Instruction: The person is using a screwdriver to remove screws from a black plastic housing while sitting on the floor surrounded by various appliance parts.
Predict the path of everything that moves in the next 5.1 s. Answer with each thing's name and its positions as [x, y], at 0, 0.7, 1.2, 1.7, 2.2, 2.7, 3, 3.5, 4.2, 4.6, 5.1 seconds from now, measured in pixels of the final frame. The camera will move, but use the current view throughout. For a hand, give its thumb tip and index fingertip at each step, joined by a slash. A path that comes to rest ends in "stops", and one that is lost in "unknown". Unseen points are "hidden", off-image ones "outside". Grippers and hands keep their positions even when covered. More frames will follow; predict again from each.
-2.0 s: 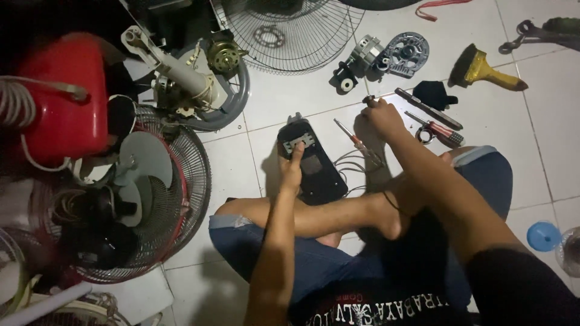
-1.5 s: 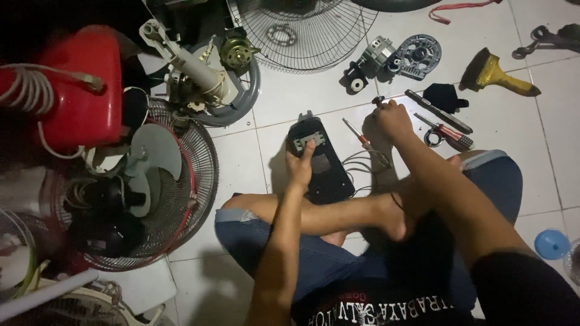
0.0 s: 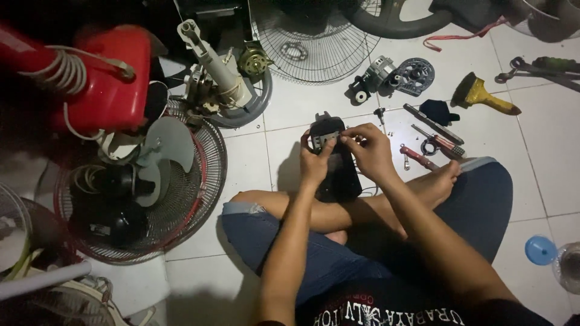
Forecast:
left hand: [334, 137]/[313, 130] [331, 138]/[312, 132] [331, 138]/[311, 134] [327, 141]/[307, 138] [333, 140]/[319, 141] [330, 134]/[322, 150] [330, 134]/[324, 150] [334, 136]/[327, 148] [335, 138]/[323, 142] stops
right hand: [341, 140]/[343, 134] [347, 138]/[347, 134] [418, 116]/[420, 114] [398, 138]/[396, 132] [407, 143]/[406, 140] [409, 139]/[410, 136] [400, 137]/[398, 132] [345, 139]/[343, 135] [344, 134]/[341, 132] [342, 132]/[342, 130] [373, 129]/[374, 127]

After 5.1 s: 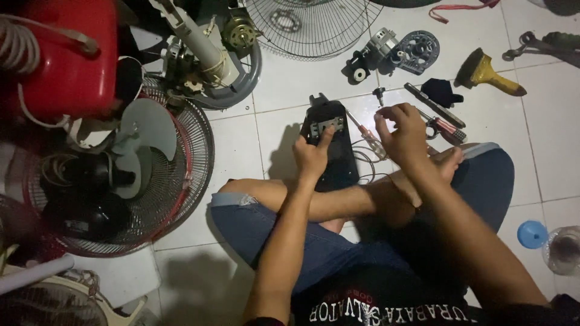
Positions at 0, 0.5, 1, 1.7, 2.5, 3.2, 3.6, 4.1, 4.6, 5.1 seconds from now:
right hand: [378, 114]/[379, 112] [365, 130]/[364, 124] [346, 127]/[343, 119] [350, 121]/[344, 116] [374, 116]/[371, 99] [375, 121]/[372, 119] [402, 114]/[397, 110] [394, 122]/[390, 117] [399, 124]/[399, 123] [413, 114]/[412, 111]

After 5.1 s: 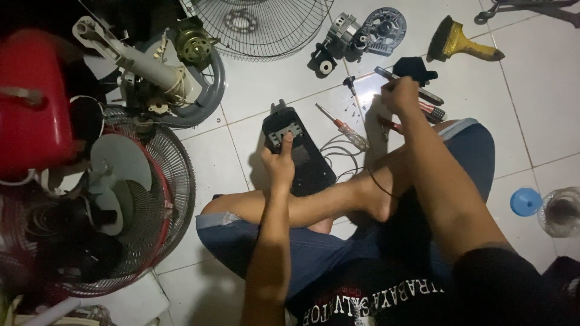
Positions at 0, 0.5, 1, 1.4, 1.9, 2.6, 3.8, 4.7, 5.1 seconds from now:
right hand: [385, 93]/[384, 90] [383, 100]/[377, 92] [368, 108]/[362, 102] [369, 109]/[362, 106] [349, 108]/[343, 105] [365, 94]/[359, 89] [354, 106]/[354, 103] [350, 97]/[350, 97] [367, 93]/[365, 94]

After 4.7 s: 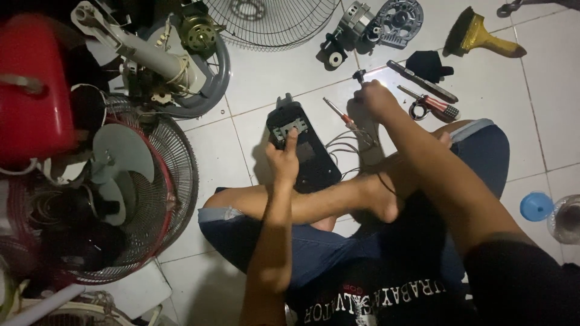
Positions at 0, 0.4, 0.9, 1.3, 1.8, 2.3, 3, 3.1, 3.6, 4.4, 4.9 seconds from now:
right hand: [360, 97]/[360, 96] [378, 93]/[375, 94] [371, 109]/[367, 107] [389, 100]/[383, 95] [383, 100]/[386, 97] [381, 102]/[386, 99] [377, 102]/[373, 99] [378, 103]/[375, 99] [377, 97]/[376, 95] [434, 46]/[416, 56] [405, 63]/[403, 66]

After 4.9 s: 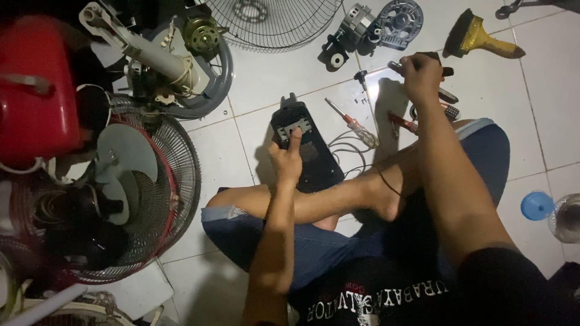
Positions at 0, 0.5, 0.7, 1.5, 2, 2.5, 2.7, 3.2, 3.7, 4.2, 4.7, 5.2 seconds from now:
right hand: [405, 61]/[403, 64] [405, 99]/[400, 96] [401, 96]/[394, 91] [387, 110]/[383, 101] [388, 109]/[383, 101] [386, 107]/[385, 102] [387, 107]/[384, 101] [386, 98]/[385, 93] [375, 99]/[368, 97] [367, 99]/[361, 98] [376, 93]/[370, 86] [377, 93]/[374, 87]

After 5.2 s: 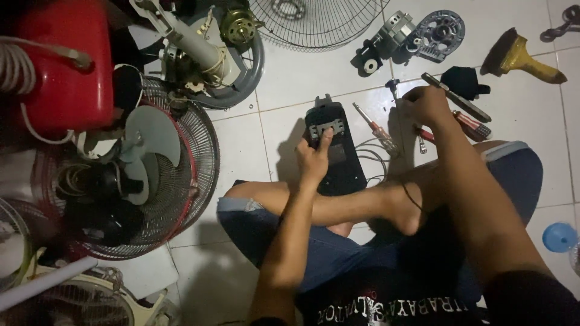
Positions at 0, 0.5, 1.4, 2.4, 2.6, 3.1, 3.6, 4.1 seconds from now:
black plastic housing with grey switch block: [333, 148] [336, 149] [334, 146] [338, 168] [338, 173] [345, 170] [346, 171] [352, 174]
left hand: [333, 128]/[328, 141] [331, 129]/[327, 144] [329, 126]/[323, 146] [335, 146]/[331, 159] [334, 150]/[331, 163] [345, 157]/[334, 156] [352, 158]/[334, 150] [360, 162]/[341, 151]
right hand: [407, 106]/[404, 100] [406, 107]/[400, 104] [404, 106]/[398, 106] [404, 139]/[403, 129] [366, 169]/[367, 159] [363, 157]/[361, 152] [365, 158]/[370, 158] [374, 162]/[379, 162]

